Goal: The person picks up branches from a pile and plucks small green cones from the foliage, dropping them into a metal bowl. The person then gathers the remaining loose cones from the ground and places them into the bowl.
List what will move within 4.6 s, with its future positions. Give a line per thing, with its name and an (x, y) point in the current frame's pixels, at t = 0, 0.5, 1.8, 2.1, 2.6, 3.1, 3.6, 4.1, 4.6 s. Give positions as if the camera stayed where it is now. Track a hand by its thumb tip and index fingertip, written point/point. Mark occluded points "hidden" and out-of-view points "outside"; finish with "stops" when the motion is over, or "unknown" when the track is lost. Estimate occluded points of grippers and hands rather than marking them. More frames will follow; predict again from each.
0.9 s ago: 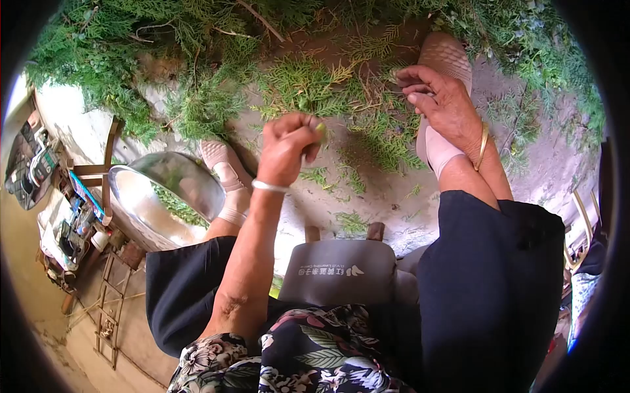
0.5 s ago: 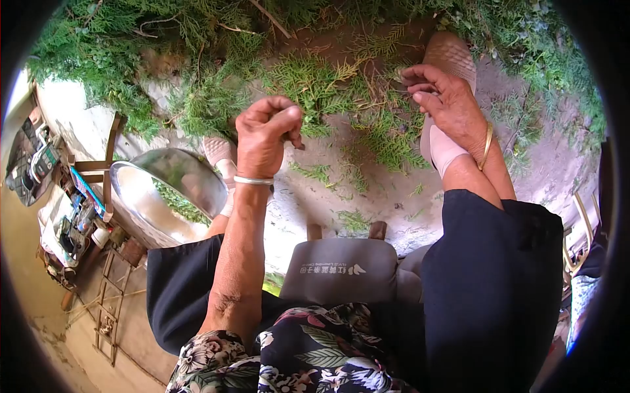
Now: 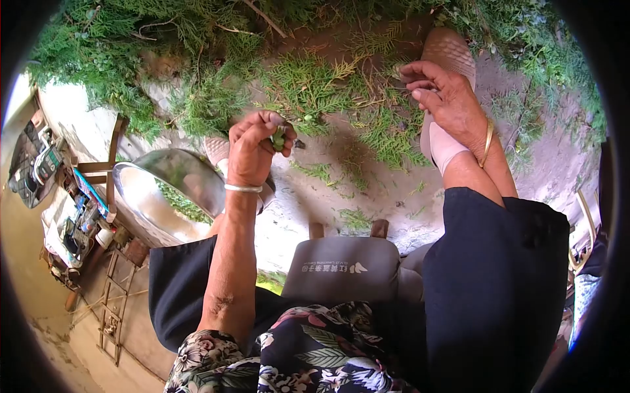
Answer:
left hand: (281, 119)/(284, 119) (306, 121)/(301, 114) (316, 32)/(314, 7) (335, 102)/(340, 61) (353, 92)/(359, 59) (362, 44)/(359, 22) (295, 25)/(290, 17) (352, 55)/(342, 48) (321, 66)/(313, 58)
right hand: (417, 90)/(405, 70) (418, 93)/(407, 71) (433, 78)/(423, 62) stops

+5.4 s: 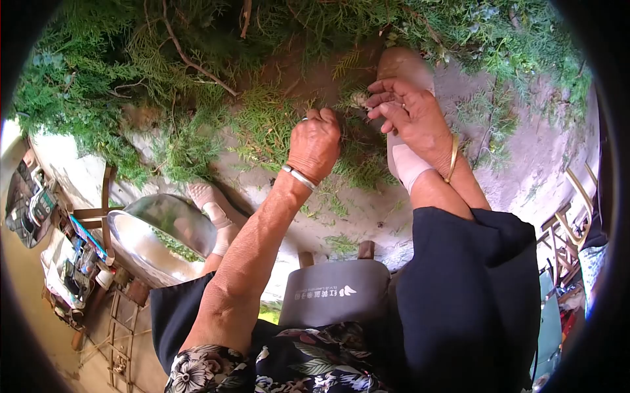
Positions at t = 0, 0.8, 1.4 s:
left hand: (325, 128)/(323, 120) (156, 247)/(156, 221) (392, 56)/(406, 43)
right hand: (384, 106)/(372, 89) (393, 119)/(385, 101) (402, 123)/(397, 104)

